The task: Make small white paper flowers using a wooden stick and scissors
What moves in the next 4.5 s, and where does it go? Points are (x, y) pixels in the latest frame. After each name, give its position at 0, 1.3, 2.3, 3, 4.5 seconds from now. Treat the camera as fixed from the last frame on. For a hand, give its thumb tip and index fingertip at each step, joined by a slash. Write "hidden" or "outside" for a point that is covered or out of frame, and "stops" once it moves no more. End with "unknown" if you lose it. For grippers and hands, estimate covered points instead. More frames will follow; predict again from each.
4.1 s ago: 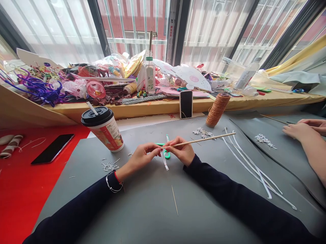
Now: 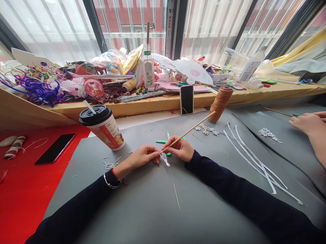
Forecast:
long wooden stick: (188, 131) (183, 131) (181, 129) (213, 163) (202, 153)
white paper strip flower: (165, 159) (166, 158) (158, 149) (158, 155) (164, 151)
left hand: (161, 153)/(161, 158) (162, 155)/(163, 159) (156, 143)/(157, 147) (161, 148)/(163, 152) (164, 144)/(165, 147)
right hand: (166, 150)/(169, 146) (166, 152)/(171, 145) (168, 140)/(168, 149) (165, 149)/(158, 146) (168, 145)/(163, 144)

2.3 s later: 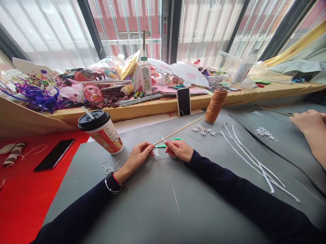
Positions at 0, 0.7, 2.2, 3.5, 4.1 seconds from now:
long wooden stick: (178, 131) (210, 163) (199, 154) (199, 159) (190, 149)
white paper strip flower: (156, 151) (156, 157) (163, 154) (155, 151) (156, 152)
left hand: (154, 146)/(156, 149) (159, 151)/(160, 154) (162, 146)/(163, 150) (157, 145)/(159, 147) (158, 148)/(158, 154)
right hand: (166, 143)/(166, 152) (163, 152)/(156, 149) (166, 147)/(161, 147) (161, 146)/(156, 143) (163, 147)/(157, 146)

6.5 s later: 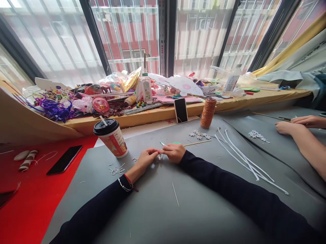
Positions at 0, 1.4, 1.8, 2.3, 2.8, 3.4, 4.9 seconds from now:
long wooden stick: (188, 144) (189, 150) (187, 148) (191, 145) (188, 146) (188, 146) (195, 152)
white paper strip flower: (159, 156) (160, 153) (160, 154) (158, 153) (163, 156) (164, 155) (168, 155)
right hand: (166, 151)/(159, 152) (164, 151)/(161, 148) (163, 151)/(162, 150) (166, 150)/(164, 146) (165, 153)/(163, 151) stops

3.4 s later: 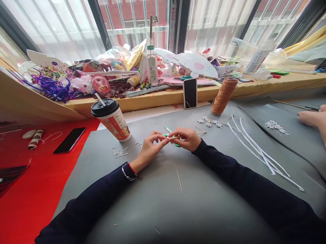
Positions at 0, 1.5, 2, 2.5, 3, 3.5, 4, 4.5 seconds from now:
long wooden stick: (198, 134) (205, 140) (209, 131) (210, 129) (209, 137) (211, 146) (211, 144) (208, 145)
right hand: (170, 140)/(169, 138) (172, 139)/(170, 138) (180, 136)/(171, 131) (180, 136)/(173, 134) (179, 140)/(171, 136) (176, 140)/(171, 139) (178, 137)/(173, 136) (176, 140)/(171, 138)

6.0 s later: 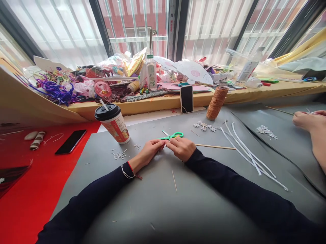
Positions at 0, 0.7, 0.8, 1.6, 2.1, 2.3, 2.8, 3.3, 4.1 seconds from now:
long wooden stick: (202, 145) (198, 147) (197, 147) (199, 143) (197, 148) (196, 147) (193, 140) (199, 141) (173, 133)
white paper strip flower: (165, 145) (166, 145) (165, 145) (164, 146) (165, 145) (166, 147) (166, 146) (164, 144) (161, 159)
left hand: (165, 141)/(165, 146) (166, 141)/(167, 146) (166, 141)/(166, 147) (165, 143)/(167, 143) (166, 143)/(168, 144) (166, 144)/(168, 144) (165, 144)/(167, 147) (163, 141)/(164, 144) (167, 149)/(167, 150)
right hand: (170, 144)/(166, 143) (171, 142)/(165, 141) (171, 142)/(165, 141) (170, 144)/(164, 142) (169, 143)/(165, 141) (169, 144)/(166, 142) (171, 143)/(164, 144) (172, 136)/(170, 134) (178, 102)/(189, 95)

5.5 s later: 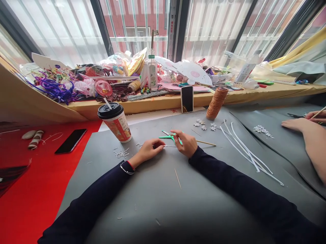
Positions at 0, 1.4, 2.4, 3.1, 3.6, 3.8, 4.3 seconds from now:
left hand: (164, 146)/(166, 146) (166, 144)/(165, 147) (164, 145)/(167, 140) (164, 145)/(165, 140) (164, 144)/(165, 141) stops
right hand: (175, 138)/(171, 131) (169, 147)/(166, 146) (171, 145)/(168, 144) stops

